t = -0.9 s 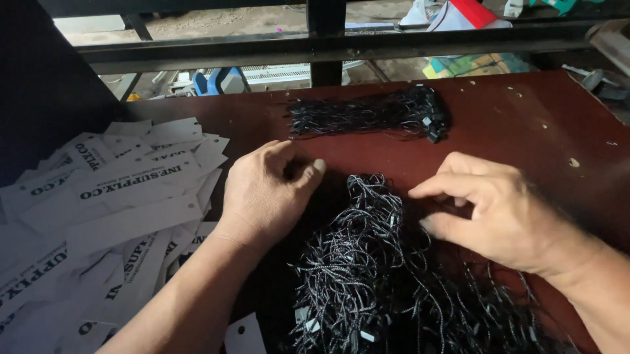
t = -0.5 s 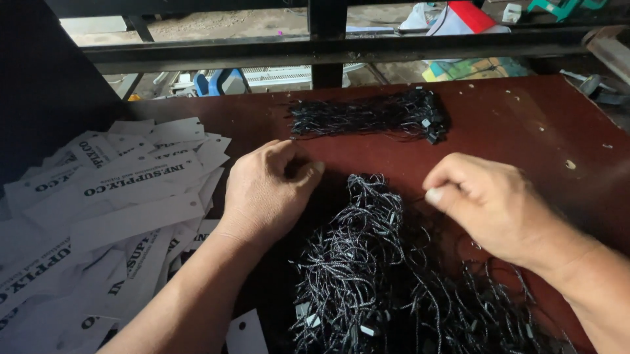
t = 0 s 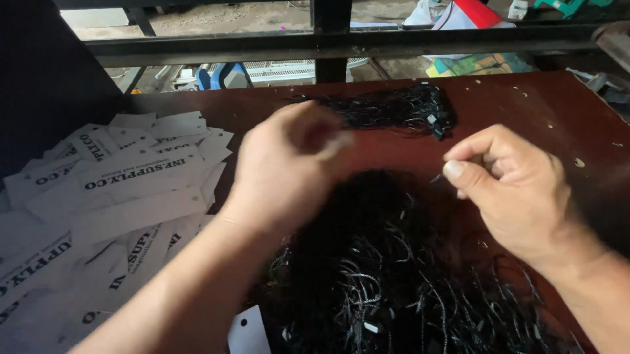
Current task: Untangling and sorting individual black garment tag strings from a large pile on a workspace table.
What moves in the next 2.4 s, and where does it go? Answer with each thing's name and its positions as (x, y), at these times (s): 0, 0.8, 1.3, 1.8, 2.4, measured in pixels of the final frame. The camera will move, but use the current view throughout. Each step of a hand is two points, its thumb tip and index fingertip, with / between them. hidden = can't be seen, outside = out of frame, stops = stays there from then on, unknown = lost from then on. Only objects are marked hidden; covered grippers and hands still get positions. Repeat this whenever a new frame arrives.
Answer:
single black garment tag string: (431, 183) (459, 170) (431, 144) (377, 148) (380, 124)
left hand: (351, 140)/(345, 137) (461, 161)/(414, 83) (374, 146)/(369, 161) (300, 138)/(297, 150) (306, 121)/(312, 119)
right hand: (451, 166)/(452, 164) (475, 144)/(477, 133) (516, 135)/(520, 127) (454, 148)/(450, 153) (456, 118)/(449, 123)

